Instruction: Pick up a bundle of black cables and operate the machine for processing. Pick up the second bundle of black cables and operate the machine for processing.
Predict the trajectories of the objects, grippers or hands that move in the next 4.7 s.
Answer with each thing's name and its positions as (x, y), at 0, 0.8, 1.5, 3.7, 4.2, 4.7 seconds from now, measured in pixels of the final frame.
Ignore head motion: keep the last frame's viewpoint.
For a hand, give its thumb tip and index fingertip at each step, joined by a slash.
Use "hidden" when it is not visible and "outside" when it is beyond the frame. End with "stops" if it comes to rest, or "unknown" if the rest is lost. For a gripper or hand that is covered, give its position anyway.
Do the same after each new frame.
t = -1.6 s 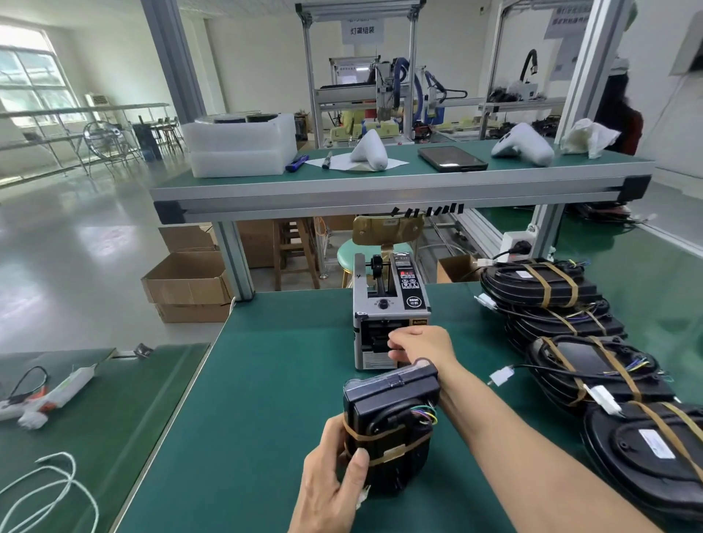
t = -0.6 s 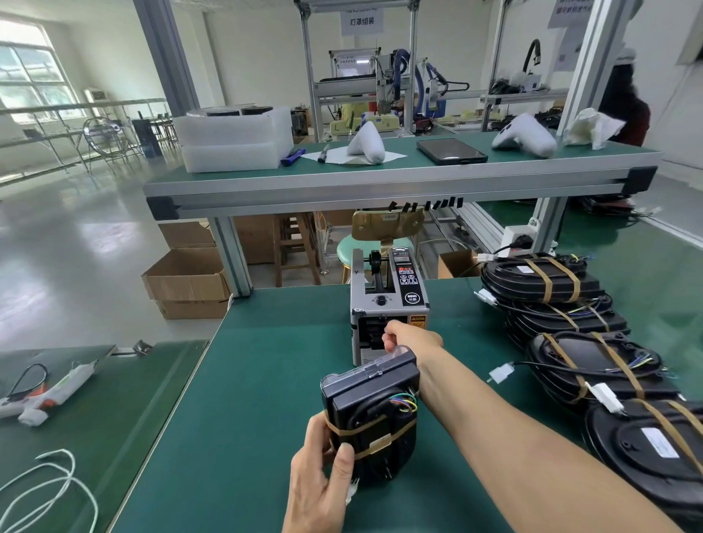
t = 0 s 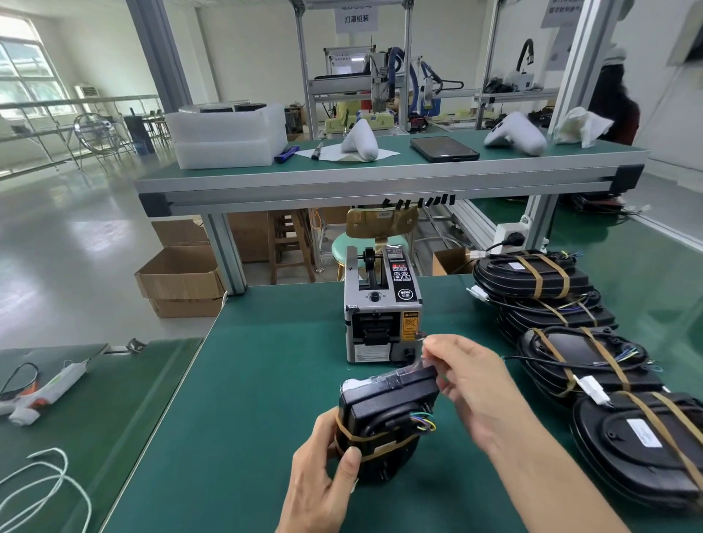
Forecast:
black lamp unit with cable and rubber bands: (386, 421) (385, 422) (384, 422) hidden hidden (319, 306)
small piece of black tape: (421, 339) (400, 384) (399, 382) hidden hidden hidden
right hand: (421, 344)/(423, 351) (402, 392)/(400, 393) (407, 388)/(397, 389) unknown

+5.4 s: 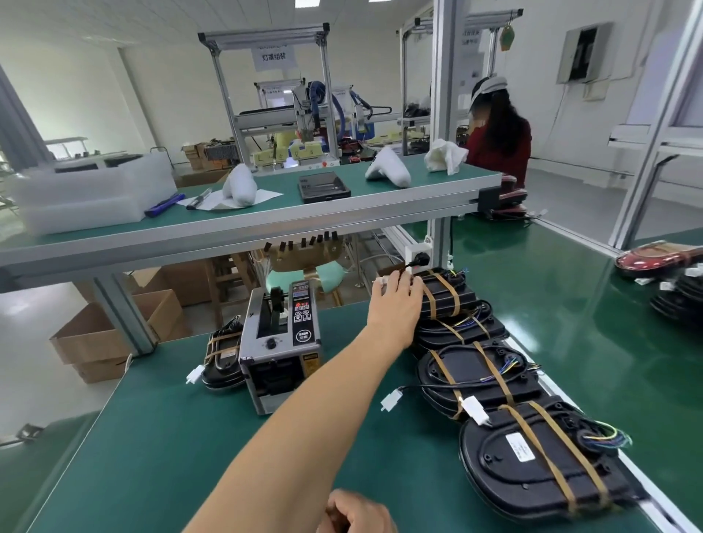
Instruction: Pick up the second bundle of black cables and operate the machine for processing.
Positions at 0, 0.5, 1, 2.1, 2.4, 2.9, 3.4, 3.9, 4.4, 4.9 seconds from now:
black lamp unit with cable and rubber bands: (434, 295) (427, 286) (330, 393) (280, 490) (279, 487) (288, 489) (282, 492) (275, 495) (282, 491) (271, 504)
small piece of black tape: hidden hidden hidden hidden hidden hidden hidden hidden (266, 389) (206, 500)
left hand: (398, 328)/(412, 276) (379, 329)/(393, 295) (241, 459)/(264, 408) (212, 504)/(220, 460) (229, 500)/(240, 468) (230, 507)/(245, 468) (227, 510)/(243, 470) (225, 512)/(244, 472) (224, 510)/(242, 472) (229, 520)/(240, 479)
right hand: (308, 530)/(328, 521) (308, 516)/(318, 507) (327, 510)/(329, 468) (280, 508)/(253, 467) (277, 500)/(244, 463) (290, 381)/(283, 391) (287, 378)/(289, 375) (286, 371)/(291, 375) (276, 387)/(273, 392) (211, 499)/(204, 522)

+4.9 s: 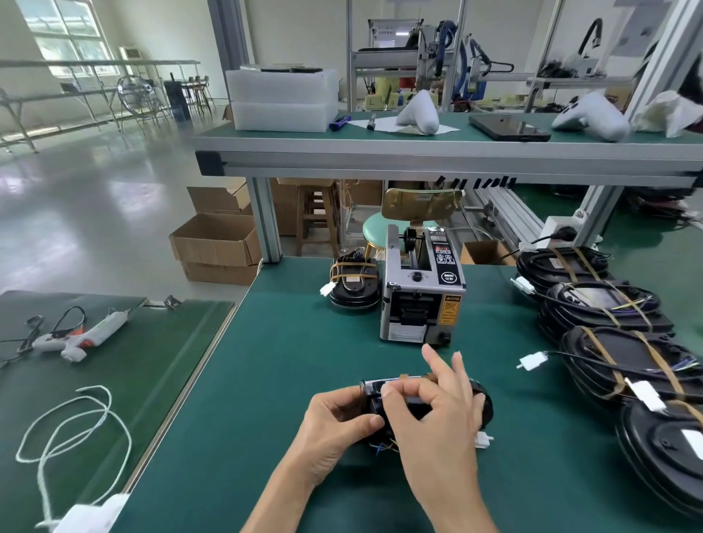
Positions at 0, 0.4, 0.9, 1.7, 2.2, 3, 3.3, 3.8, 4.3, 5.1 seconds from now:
small piece of black tape: hidden hidden hidden hidden hidden hidden hidden hidden (467, 337) (453, 377)
right hand: (381, 389)/(380, 404) (379, 386)/(378, 401) (380, 385)/(379, 400) (372, 380)/(378, 399) (389, 379)/(400, 379) (427, 317)/(421, 313) (418, 310)/(427, 311) (417, 308)/(424, 313) (470, 342)/(467, 346) (457, 379)/(452, 378)

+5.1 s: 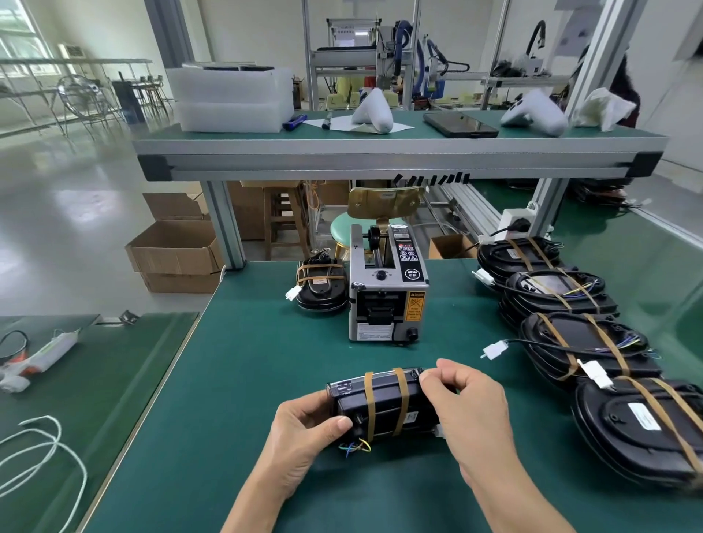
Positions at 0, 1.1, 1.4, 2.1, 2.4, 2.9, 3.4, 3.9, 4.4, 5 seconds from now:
black lamp unit with cable and rubber bands: (390, 404) (392, 404) (392, 403) (392, 404) (394, 404) (393, 388) (372, 399) (382, 401) (382, 400) (377, 391)
left hand: (355, 418)/(354, 391) (354, 417)/(355, 388) (355, 416)/(355, 388) (357, 421)/(356, 391) (356, 419)/(356, 393) (365, 426)/(363, 399) (358, 419)/(345, 375) (361, 417)/(359, 389) stops
right hand: (423, 375)/(418, 374) (419, 363)/(426, 365) (420, 365)/(417, 363) (429, 361)/(417, 361) (441, 365)/(416, 373) (422, 340)/(428, 345) (339, 363)/(366, 348) (427, 268)/(422, 275) (392, 311)/(385, 314) (385, 309)/(386, 312)

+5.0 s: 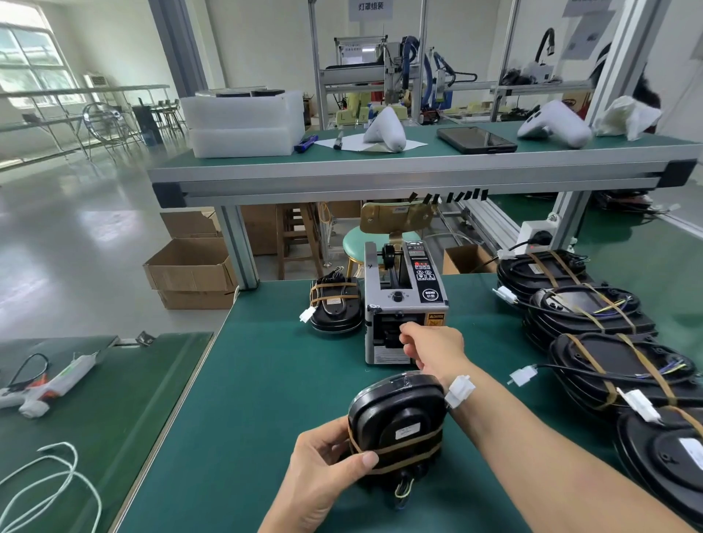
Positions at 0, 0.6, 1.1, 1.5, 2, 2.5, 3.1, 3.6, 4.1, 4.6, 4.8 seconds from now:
black lamp unit with cable and rubber bands: (398, 423) (408, 438) (407, 445) (406, 445) (406, 445) (405, 447) (407, 447) (406, 445) (408, 437) (400, 427) (397, 424)
small piece of black tape: hidden (418, 341) (427, 414) (424, 413) (425, 411) hidden hidden hidden hidden hidden hidden
left hand: (379, 453)/(375, 418) (385, 463)/(380, 423) (389, 468)/(382, 426) (389, 467)/(384, 425) (391, 471)/(386, 426) (391, 468)/(386, 426) (389, 469)/(384, 426) (386, 464)/(381, 422) (385, 463)/(380, 424) (390, 466)/(386, 430) (381, 459)/(363, 400)
right hand: (402, 331)/(404, 335) (422, 346)/(420, 350) (430, 423)/(428, 429) (429, 418)/(425, 419) (429, 415)/(425, 413) (417, 402)/(422, 415) (420, 407)/(436, 429) (442, 398)/(438, 403) (483, 374)/(466, 364) (430, 407)/(418, 370) (403, 411)/(396, 367)

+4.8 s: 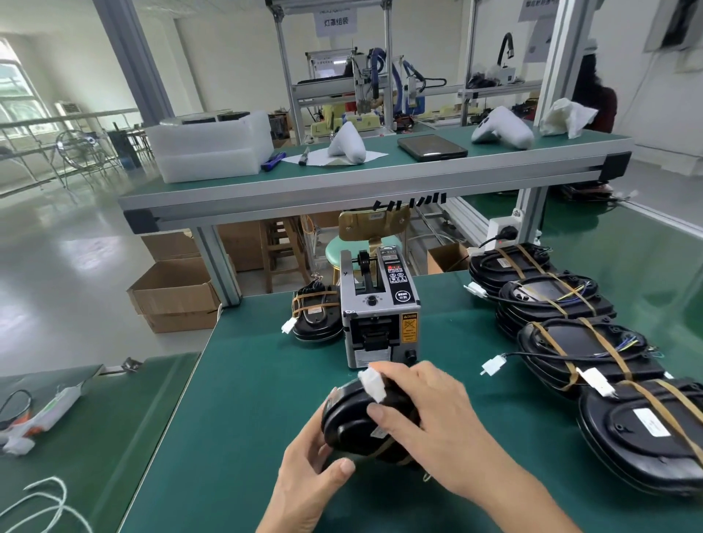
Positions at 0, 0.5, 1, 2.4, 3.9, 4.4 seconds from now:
black lamp unit with cable and rubber bands: (373, 422) (385, 436) (393, 437) stops
small piece of black tape: hidden hidden hidden (386, 351) (365, 419) hidden
left hand: (360, 457)/(345, 403) (360, 443)/(356, 411) (363, 446)/(361, 415) stops
right hand: (374, 407)/(368, 368) (355, 446)/(352, 389) (389, 343)/(381, 341) (388, 350)/(388, 354) (372, 413)/(374, 431) (363, 409)/(372, 427)

